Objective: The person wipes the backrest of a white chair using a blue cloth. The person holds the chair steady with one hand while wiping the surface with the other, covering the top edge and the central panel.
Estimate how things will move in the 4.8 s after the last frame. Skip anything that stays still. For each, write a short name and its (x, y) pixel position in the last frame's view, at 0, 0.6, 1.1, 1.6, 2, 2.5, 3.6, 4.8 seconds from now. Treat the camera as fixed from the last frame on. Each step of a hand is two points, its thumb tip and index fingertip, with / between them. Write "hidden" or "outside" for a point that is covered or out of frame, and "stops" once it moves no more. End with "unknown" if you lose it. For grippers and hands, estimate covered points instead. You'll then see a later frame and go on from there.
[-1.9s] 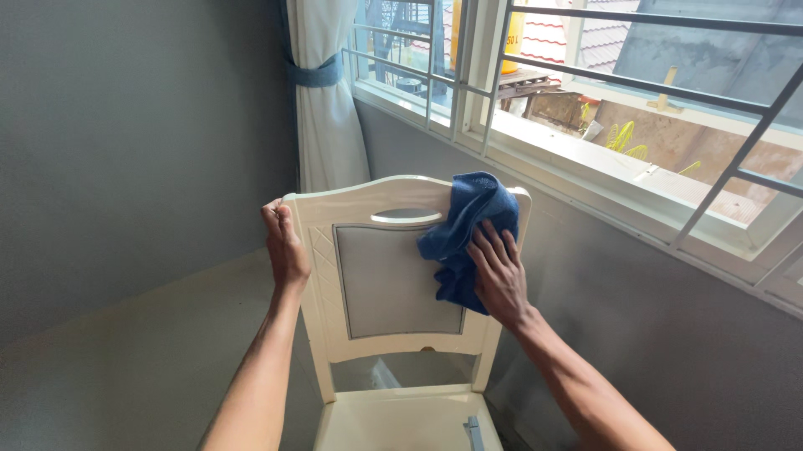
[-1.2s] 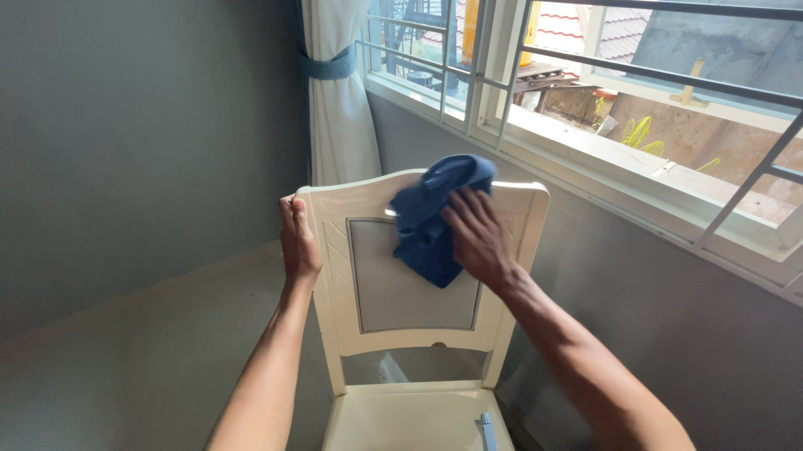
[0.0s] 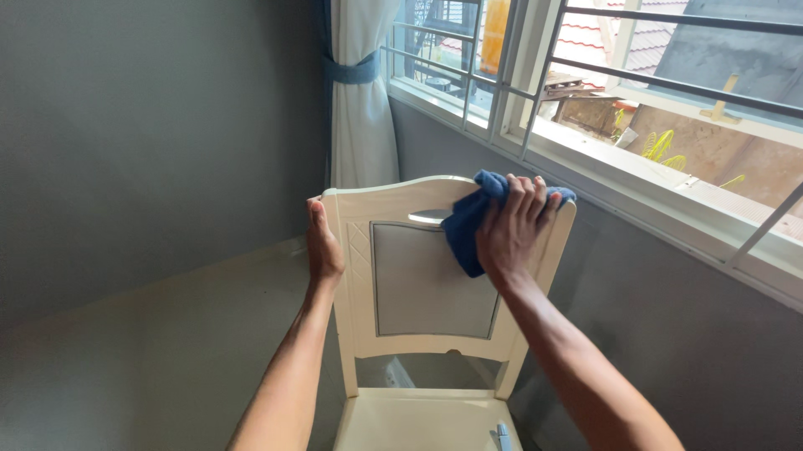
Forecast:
blue cloth: (494, 218) (366, 217) (527, 216) (350, 214) (511, 223) (531, 227) (442, 216) (502, 218)
left hand: (312, 204)/(335, 200) (317, 202)/(334, 197) (311, 205)/(332, 198) (310, 209)/(325, 195) (308, 206)/(321, 205) (567, 261)/(552, 202) (475, 182)/(469, 163) (552, 209)/(558, 180)
right hand: (490, 198)/(510, 174) (397, 237)/(364, 208) (507, 229)/(533, 189) (368, 247)/(341, 202) (521, 250)/(513, 209) (585, 231)/(599, 197) (569, 257)/(534, 273) (566, 258)/(530, 270)

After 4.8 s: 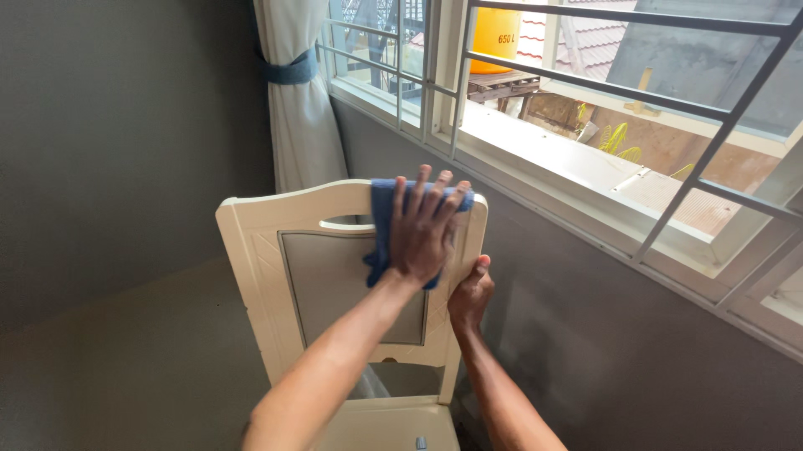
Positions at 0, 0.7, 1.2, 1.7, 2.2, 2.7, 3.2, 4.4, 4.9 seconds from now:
blue cloth: (412, 225) (260, 245) (442, 220) (241, 247) (252, 258) (263, 311) (234, 219) (276, 346) (249, 272)
left hand: (461, 215)/(464, 185) (256, 221)/(238, 188) (483, 232)/(497, 201) (263, 244)/(246, 213) (256, 239)/(224, 215) (285, 316)/(269, 295) (268, 224)/(253, 195) (302, 346)/(292, 325) (275, 267)/(240, 247)

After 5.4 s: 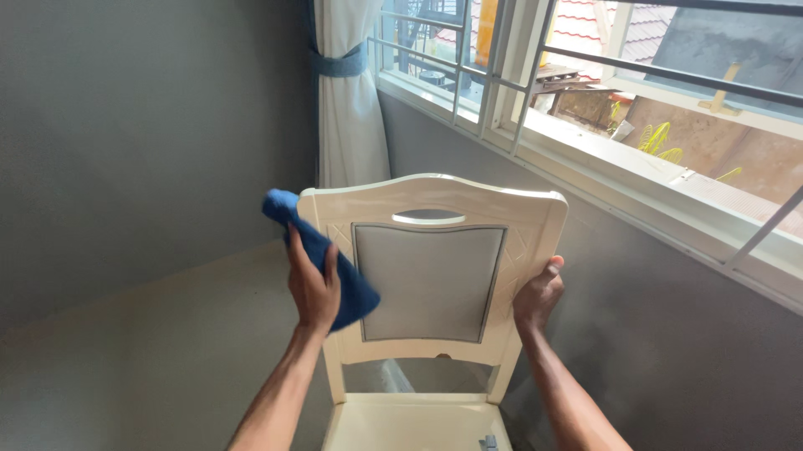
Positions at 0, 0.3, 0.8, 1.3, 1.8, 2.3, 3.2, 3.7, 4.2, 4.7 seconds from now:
blue cloth: (320, 262) (316, 219) (329, 305) (317, 290) (299, 202) (317, 256) (491, 231) (294, 211) (474, 201) (344, 204)
left hand: (334, 251)/(295, 226) (336, 225)/(315, 197) (352, 310)/(343, 285) (357, 305)/(344, 281) (342, 223)/(325, 193) (355, 270)/(344, 243) (490, 264)/(510, 246) (333, 218)/(314, 185) (516, 218)/(534, 177) (374, 207)/(363, 168)

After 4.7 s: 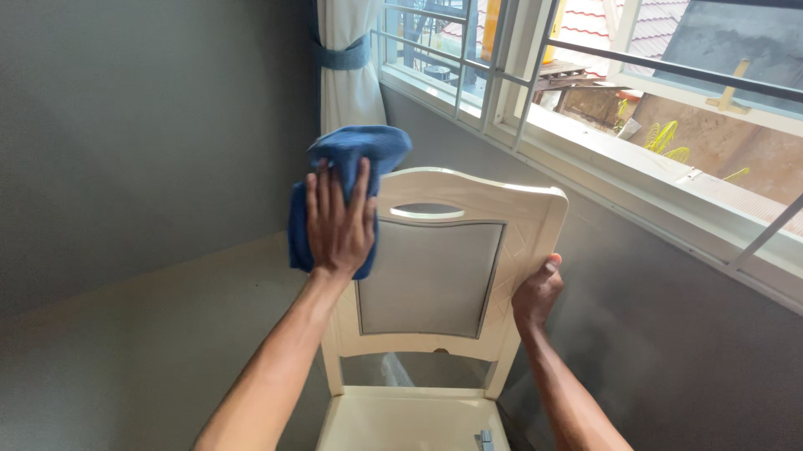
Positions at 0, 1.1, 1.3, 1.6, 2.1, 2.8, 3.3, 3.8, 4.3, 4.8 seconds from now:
blue cloth: (343, 195) (342, 201) (316, 190) (459, 186) (396, 189) (339, 287) (310, 243) (388, 210) (505, 260) (520, 225)
left hand: (374, 199)/(364, 159) (368, 208)/(360, 170) (352, 197)/(331, 160) (494, 210)/(506, 168) (422, 189)/(414, 149) (372, 304)/(364, 276) (346, 251)/(327, 222) (419, 225)/(417, 192) (509, 307)/(518, 287) (539, 239)/(559, 211)
right hand: (557, 260)/(526, 269) (558, 257)/(528, 267) (561, 257)/(528, 270) (556, 259)/(524, 267) (556, 263)/(526, 271) (561, 259)/(527, 268) (560, 259)/(532, 282) (557, 258)/(525, 278) (555, 265)/(531, 255) (559, 260)/(532, 250)

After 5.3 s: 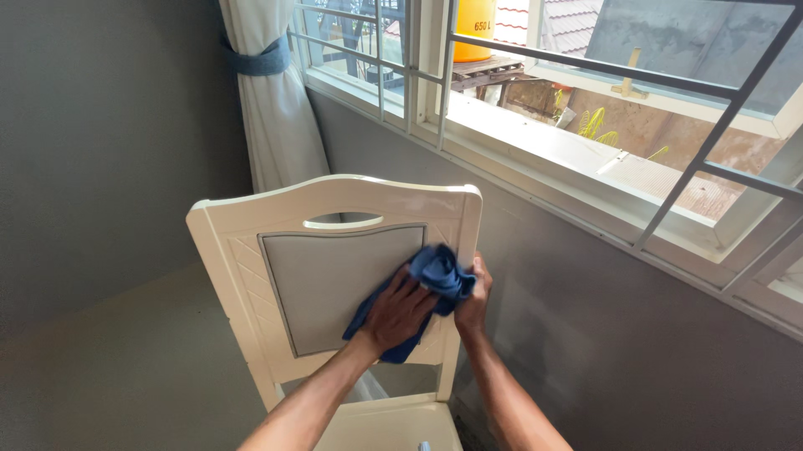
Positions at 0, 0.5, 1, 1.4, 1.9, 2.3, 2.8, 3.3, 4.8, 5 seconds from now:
blue cloth: (415, 299) (427, 289) (430, 239) (413, 315) (322, 249) (264, 261) (438, 240) (242, 248) (278, 280) (375, 268)
left hand: (427, 308)/(441, 290) (445, 306)/(449, 287) (450, 244)/(465, 216) (436, 320)/(453, 302) (336, 239)/(348, 210) (294, 256)/(287, 229) (468, 238)/(488, 211) (259, 235)/(262, 206) (305, 269)/(306, 239) (396, 265)/(409, 233)
right hand: (480, 263)/(456, 257) (484, 267)/(460, 260) (485, 264)/(458, 255) (487, 266)/(462, 258) (486, 267)/(463, 253) (486, 267)/(466, 255) (483, 264)/(457, 256) (491, 265)/(468, 259) (493, 266)/(466, 271) (485, 267)/(459, 261)

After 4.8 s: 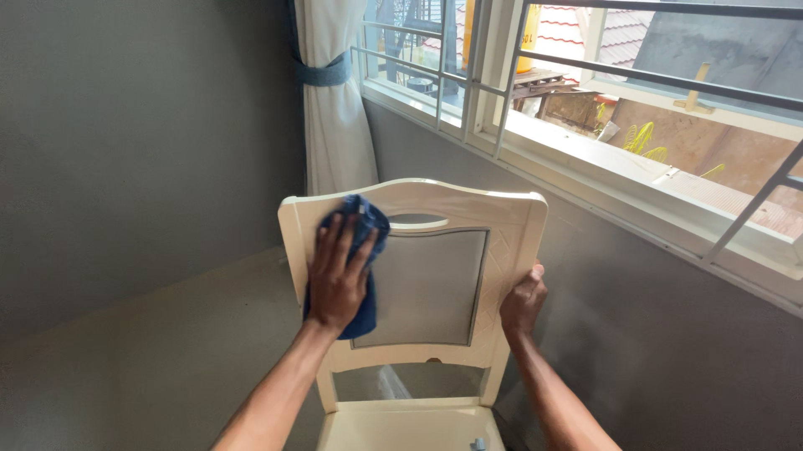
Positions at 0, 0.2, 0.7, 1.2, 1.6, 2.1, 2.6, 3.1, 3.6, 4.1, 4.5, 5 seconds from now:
blue cloth: (346, 266) (434, 260) (409, 230) (354, 243) (500, 249) (324, 260) (425, 235) (438, 229) (325, 239) (501, 231) (406, 230) (349, 231)
left hand: (368, 258)/(375, 229) (452, 259)/(469, 229) (413, 216)/(432, 189) (371, 233)/(377, 198) (531, 256)/(553, 227) (341, 264)/(345, 228) (450, 225)/(458, 186) (444, 211)/(462, 180) (347, 209)/(335, 182) (538, 198)/(528, 181) (427, 175)/(413, 171) (380, 183)/(365, 177)

